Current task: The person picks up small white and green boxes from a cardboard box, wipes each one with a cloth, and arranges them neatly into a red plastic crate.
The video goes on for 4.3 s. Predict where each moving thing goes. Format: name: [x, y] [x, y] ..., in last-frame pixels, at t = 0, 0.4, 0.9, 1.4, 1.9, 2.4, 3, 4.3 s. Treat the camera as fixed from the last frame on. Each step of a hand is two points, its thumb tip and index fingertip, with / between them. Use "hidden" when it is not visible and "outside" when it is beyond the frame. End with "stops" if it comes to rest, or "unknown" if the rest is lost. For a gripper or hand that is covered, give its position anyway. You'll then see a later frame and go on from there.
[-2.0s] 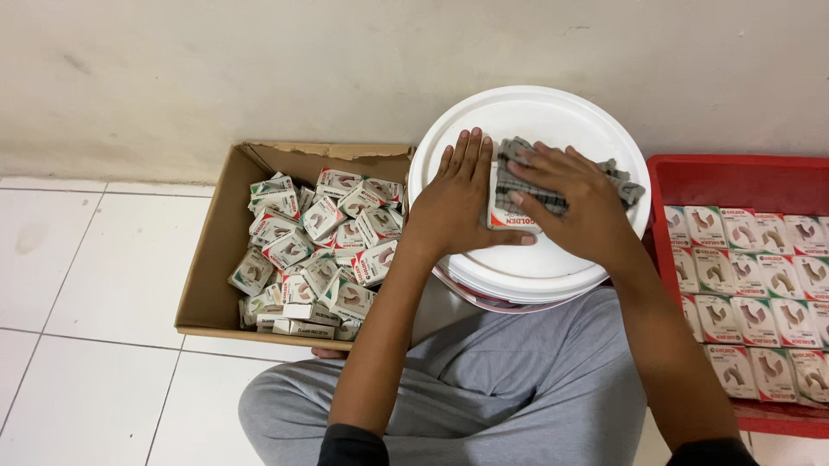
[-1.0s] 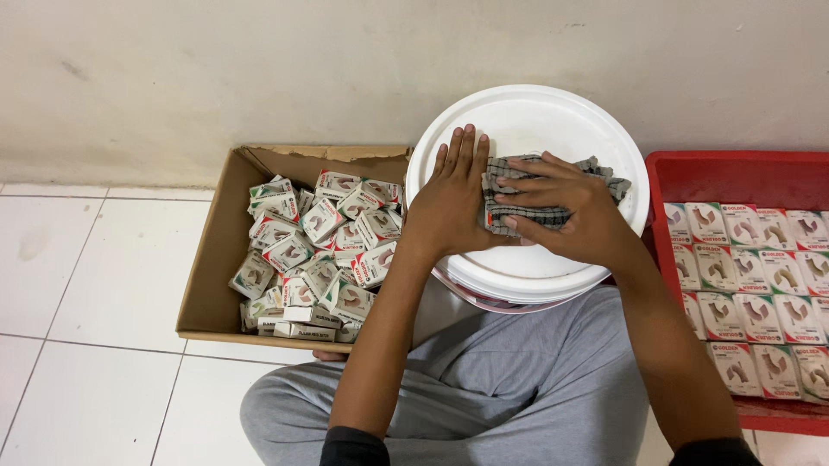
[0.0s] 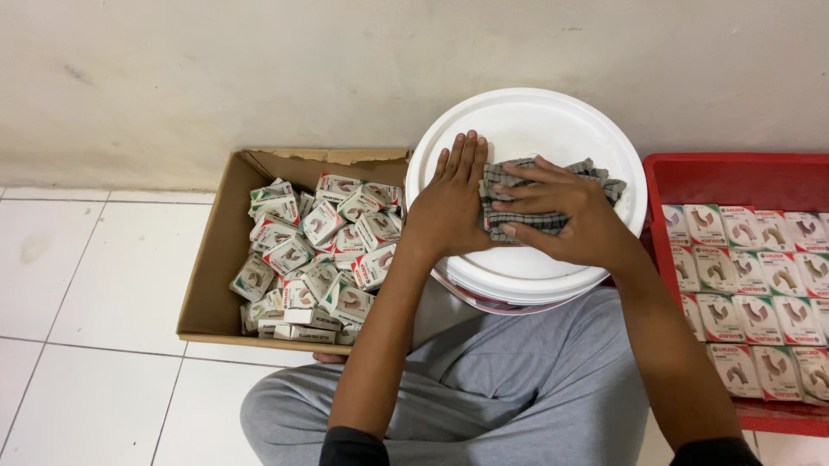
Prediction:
grey checked cloth: [549, 198] [562, 180] [566, 177] [556, 179] [551, 190] [578, 161] stops
small white and green box: [508, 210] [512, 206] [515, 203] [513, 211] [507, 222] [508, 197] [523, 202] outside
left hand: [511, 247]/[483, 144] [531, 249]/[486, 145] [527, 250]/[488, 145] [525, 247]/[488, 145] [526, 251]/[488, 147] [520, 248]/[484, 151] [527, 243]/[488, 157] [820, 281]/[814, 201]
right hand: [502, 229]/[494, 209] [511, 198]/[503, 169] [519, 184]/[510, 160] [509, 206]/[500, 180] [508, 215]/[494, 194] [515, 237]/[531, 165] [515, 241]/[548, 156] outside

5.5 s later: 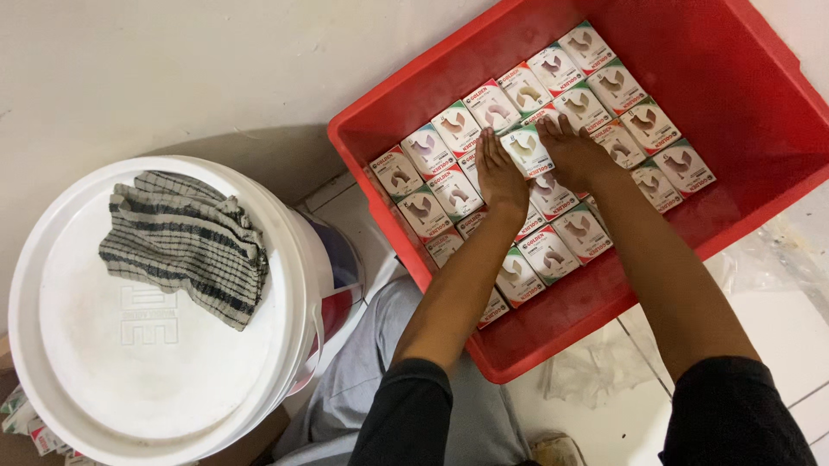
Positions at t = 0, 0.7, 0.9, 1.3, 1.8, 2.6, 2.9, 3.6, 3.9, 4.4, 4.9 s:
small white and green box: [527, 149] [523, 146] [523, 148] [512, 156] [499, 166] stops
small white and green box: [107, 374] [107, 374] [107, 374] [107, 374] [107, 374] [107, 374] [107, 374] [104, 372] [104, 376] [55, 422] outside
left hand: [536, 179]/[496, 138] [528, 174]/[501, 125] [531, 182]/[500, 124] [516, 208]/[491, 137] outside outside outside [109, 418]/[46, 403] [79, 415]/[38, 402] [93, 450]/outside outside
right hand: [551, 175]/[538, 123] [543, 171]/[526, 119] [549, 176]/[535, 115] [502, 151]/[513, 80] [264, 428]/[254, 405] outside outside [99, 428]/[73, 371] [102, 427]/[46, 391] outside outside

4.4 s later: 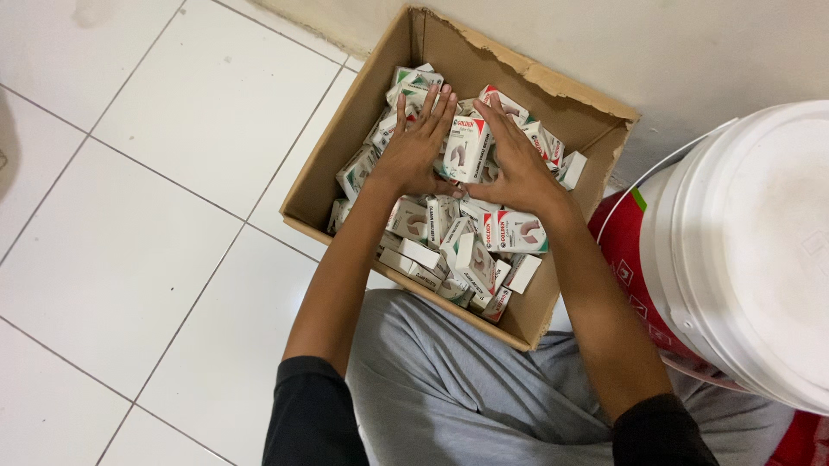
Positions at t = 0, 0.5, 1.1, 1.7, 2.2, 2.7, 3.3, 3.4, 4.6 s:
small white and green box: [465, 149] [659, 230] [811, 265] [791, 273] [799, 269] [805, 271] [803, 278] [803, 278] [810, 269]
left hand: [462, 198]/[454, 98] [642, 302]/[734, 150] outside outside outside outside outside outside outside
right hand: [465, 192]/[476, 103] [676, 331]/outside outside outside outside outside outside outside outside

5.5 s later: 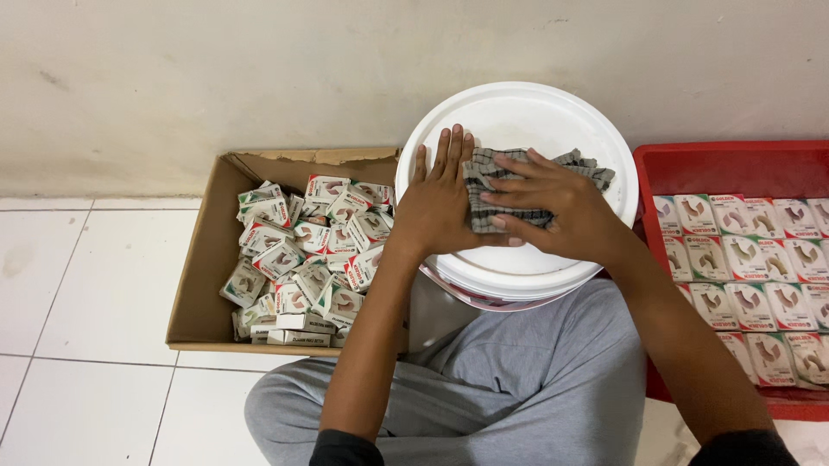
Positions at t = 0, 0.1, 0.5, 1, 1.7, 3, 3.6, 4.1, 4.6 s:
grey checked cloth: [534, 186] [546, 170] [569, 150] [576, 143] [576, 143] [577, 144] [546, 169] [540, 181] [540, 181]
small white and green box: [498, 205] [499, 205] [500, 194] [499, 192] [505, 204] [503, 185] [500, 204] hidden hidden
left hand: [514, 246]/[471, 139] [519, 246]/[471, 140] [519, 250]/[470, 139] [498, 247]/[486, 151] [505, 173]/[498, 174] [520, 239]/[485, 141] [522, 238]/[478, 145] stops
right hand: [496, 222]/[482, 199] [501, 193]/[492, 166] [552, 156]/[554, 126] [516, 242]/[510, 153] [522, 174]/[543, 142] [564, 138]/[564, 126] [502, 199]/[487, 175] [499, 208]/[484, 189] [498, 212]/[480, 192]

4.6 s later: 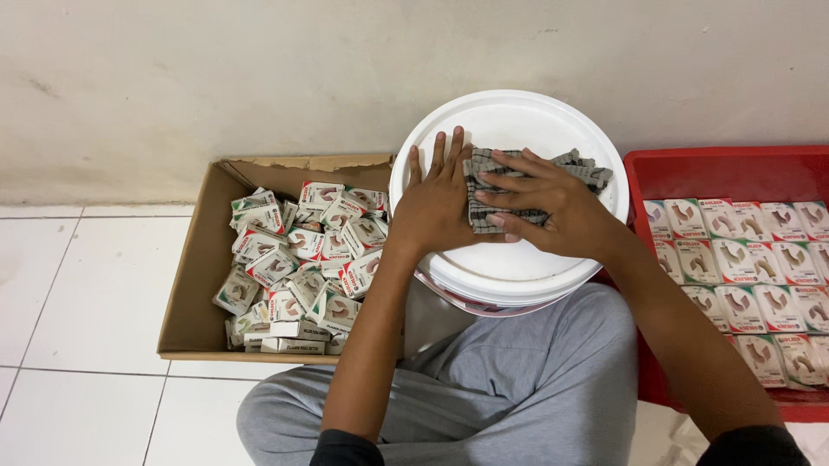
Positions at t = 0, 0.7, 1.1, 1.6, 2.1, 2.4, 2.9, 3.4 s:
grey checked cloth: [534, 188] [545, 166] [535, 175] [534, 180] [532, 190] [545, 163] [543, 167] [538, 177]
right hand: [493, 219]/[475, 200] [502, 185]/[494, 165] [489, 202]/[479, 183] [488, 209]/[481, 195] [489, 223]/[477, 206] [498, 182]/[484, 153] [498, 182]/[485, 161] [491, 199]/[479, 177]

